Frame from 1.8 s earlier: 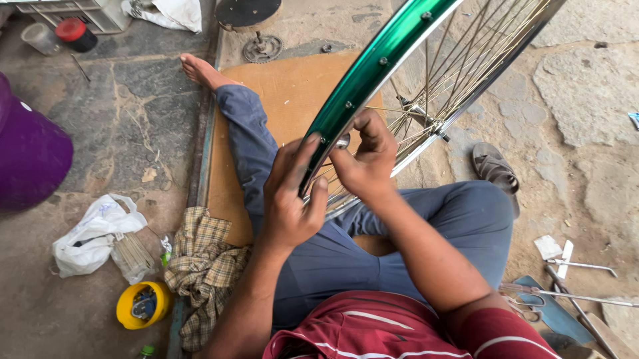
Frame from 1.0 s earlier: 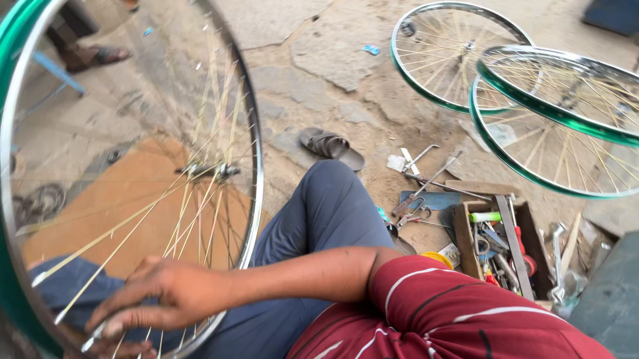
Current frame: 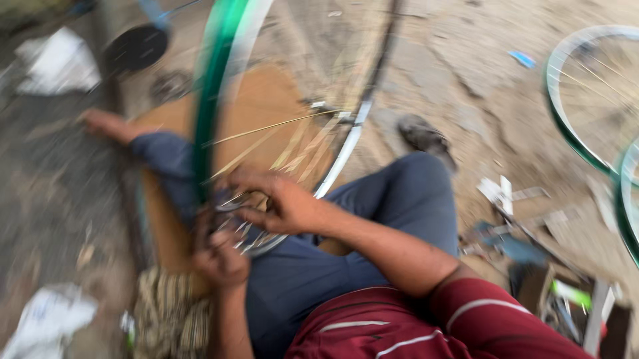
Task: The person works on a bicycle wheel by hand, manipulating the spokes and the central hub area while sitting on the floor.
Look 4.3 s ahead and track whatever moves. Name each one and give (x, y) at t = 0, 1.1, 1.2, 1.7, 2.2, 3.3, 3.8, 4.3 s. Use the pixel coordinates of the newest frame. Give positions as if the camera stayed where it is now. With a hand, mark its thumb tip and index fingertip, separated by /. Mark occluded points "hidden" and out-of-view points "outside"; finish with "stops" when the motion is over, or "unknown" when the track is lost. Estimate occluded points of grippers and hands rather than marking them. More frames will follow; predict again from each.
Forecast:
green-rimmed spoked bicycle wheel: (315, 105) (306, 124) (312, 122) (318, 123) (323, 121) (312, 133) (307, 121) (309, 134)
small round metal spoke wrench: (230, 202) (239, 206) (243, 207) (240, 213) (258, 197) (242, 191) (241, 161) (205, 195)
left hand: (222, 231)/(223, 219) (226, 234)/(216, 208) (228, 230)/(220, 204) (226, 233)/(220, 208) (236, 222)/(229, 198) (223, 216)/(217, 190) (227, 221)/(199, 199) (188, 234)/(183, 193)
right hand: (244, 210)/(232, 192) (236, 217)/(226, 202) (241, 215)/(232, 199) (247, 219)/(233, 196) (253, 201)/(249, 187) (246, 194)/(241, 173) (248, 185)/(239, 155) (219, 192)/(202, 179)

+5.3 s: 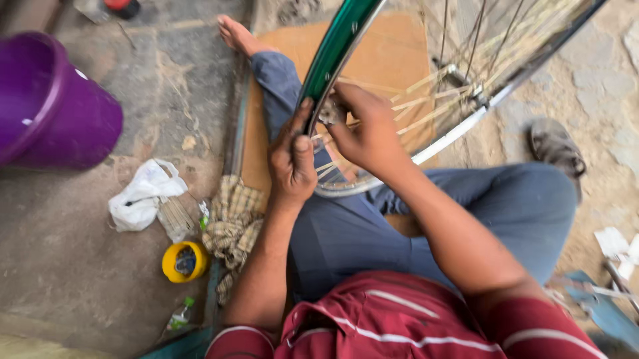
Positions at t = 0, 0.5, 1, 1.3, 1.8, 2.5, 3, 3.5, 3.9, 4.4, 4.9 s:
green-rimmed spoked bicycle wheel: (451, 78) (447, 81) (455, 80) (455, 83) (457, 79) (463, 83) (461, 72) (452, 81) (454, 84) (451, 75) (457, 62)
small round metal spoke wrench: (330, 114) (329, 112) (337, 122) (339, 122) (325, 107) (329, 118) (321, 112) (341, 102) (351, 92) (334, 85) (335, 71)
left hand: (300, 139)/(305, 106) (303, 134)/(308, 102) (308, 143)/(312, 111) (311, 145)/(314, 114) (302, 136)/(304, 108) (310, 140)/(311, 107) (298, 136)/(297, 104) (305, 137)/(306, 108) (313, 143)/(315, 114) (305, 144)/(305, 113) (300, 132)/(300, 99)
right hand: (330, 119)/(328, 95) (328, 130)/(329, 106) (338, 122)/(328, 97) (333, 125)/(336, 114) (330, 136)/(330, 100) (331, 136)/(334, 104) (318, 119)/(317, 86) (333, 124)/(340, 110) (361, 92)/(364, 74) (325, 107)/(337, 53) (330, 105)/(344, 73)

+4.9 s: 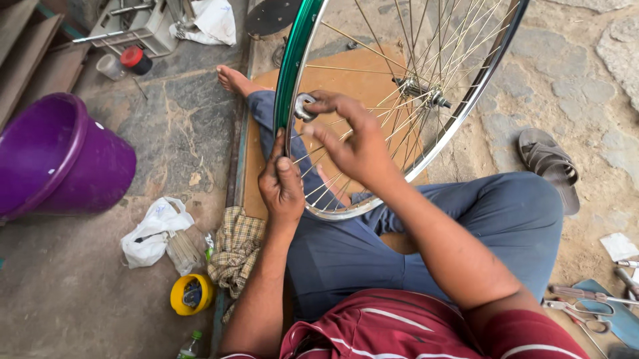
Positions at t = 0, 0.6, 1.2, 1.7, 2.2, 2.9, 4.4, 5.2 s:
green-rimmed spoked bicycle wheel: (411, 90) (403, 96) (405, 100) (412, 108) (414, 113) (416, 103) (423, 112) (440, 111)
small round metal spoke wrench: (306, 107) (322, 140) (317, 147) (316, 155) (312, 157) (316, 154) (315, 167) (312, 160)
left hand: (285, 160)/(284, 132) (283, 137)/(277, 106) (286, 140)/(281, 112) (291, 144)/(292, 118) (293, 146)/(281, 119) (293, 145)/(284, 119) (291, 155)/(286, 123) (289, 150)/(282, 118)
right hand: (305, 135)/(313, 108) (325, 144)/(319, 125) (318, 163)/(313, 135) (321, 148)/(319, 147) (318, 175)/(316, 158) (318, 168)/(312, 141) (317, 182)/(313, 158) (312, 165)/(312, 145)

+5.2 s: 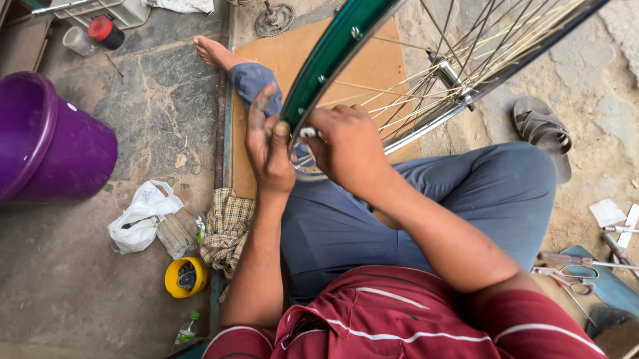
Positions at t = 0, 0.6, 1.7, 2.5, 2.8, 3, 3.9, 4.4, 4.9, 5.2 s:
green-rimmed spoked bicycle wheel: (447, 75) (433, 76) (427, 71) (435, 75) (432, 75) (428, 73) (423, 75) (435, 72) (443, 73) (446, 69)
small round metal spoke wrench: (307, 134) (304, 115) (315, 128) (357, 128) (337, 124) (324, 120) (326, 110) (335, 112) (330, 104) (336, 101)
left hand: (280, 122)/(270, 86) (274, 101)/(254, 71) (284, 119)/(277, 91) (322, 155)/(312, 122) (312, 151)/(303, 117) (311, 150)/(303, 116) (310, 140)/(302, 106) (315, 139)/(310, 105) (312, 133)/(309, 98) (316, 129)/(312, 94)
right hand: (306, 138)/(305, 116) (310, 144)/(315, 117) (307, 139)/(308, 120) (368, 132)/(370, 106) (329, 117)/(323, 118) (321, 129)/(319, 106) (325, 133)/(317, 101) (330, 117)/(319, 88) (332, 122)/(329, 101) (325, 115)/(322, 94)

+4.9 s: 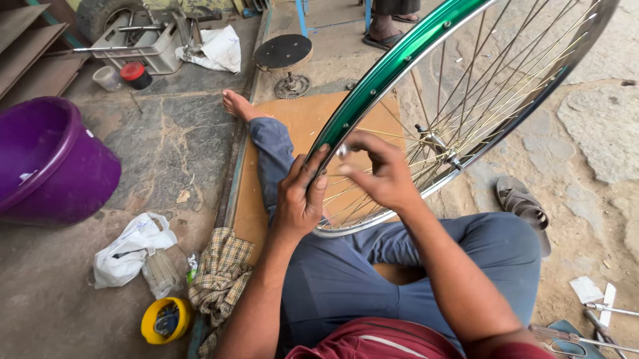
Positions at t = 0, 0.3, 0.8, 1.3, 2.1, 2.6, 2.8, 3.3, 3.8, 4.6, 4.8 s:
green-rimmed spoked bicycle wheel: (441, 138) (443, 135) (443, 136) (433, 133) (408, 150) (421, 149) (421, 146) (421, 128) (424, 148) (427, 144) (422, 140)
small round metal spoke wrench: (342, 151) (347, 148) (362, 168) (349, 174) (324, 186) (319, 174) (319, 165) (322, 154) (319, 172) (337, 165) (364, 176)
left hand: (325, 173)/(326, 143) (329, 169)/(330, 140) (346, 186)/(344, 154) (324, 215)/(318, 183) (314, 203)/(311, 174) (300, 204)/(299, 175) (295, 200)/(296, 172) (304, 193)/(296, 162) (304, 199)/(301, 171) (300, 204)/(302, 188) (301, 203)/(303, 183)
right hand: (342, 166)/(342, 148) (336, 159)/(335, 141) (356, 158)/(371, 154) (327, 189)/(317, 171) (321, 193)/(320, 164) (322, 182)/(329, 162) (317, 183)/(315, 162) (311, 159)/(328, 144) (320, 176)/(319, 150) (345, 169)/(344, 151) (366, 179)/(368, 164)

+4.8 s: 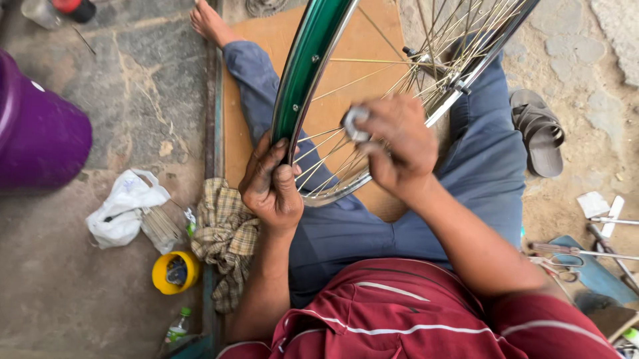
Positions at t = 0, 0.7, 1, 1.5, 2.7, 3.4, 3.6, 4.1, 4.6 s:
green-rimmed spoked bicycle wheel: (424, 68) (424, 75) (432, 65) (435, 59) (438, 78) (435, 64) (431, 67) (430, 69) (428, 72)
small round metal spoke wrench: (356, 124) (311, 140) (311, 135) (312, 133) (317, 148) (304, 141) (300, 142) (310, 134) (316, 145)
right hand: (360, 127)/(359, 108) (322, 163)/(318, 134) (320, 157)/(317, 123) (309, 149)/(309, 117) (313, 154)/(314, 128) (301, 158)/(303, 122) (315, 161)/(306, 127) (309, 154)/(302, 126) (309, 144)/(321, 121)

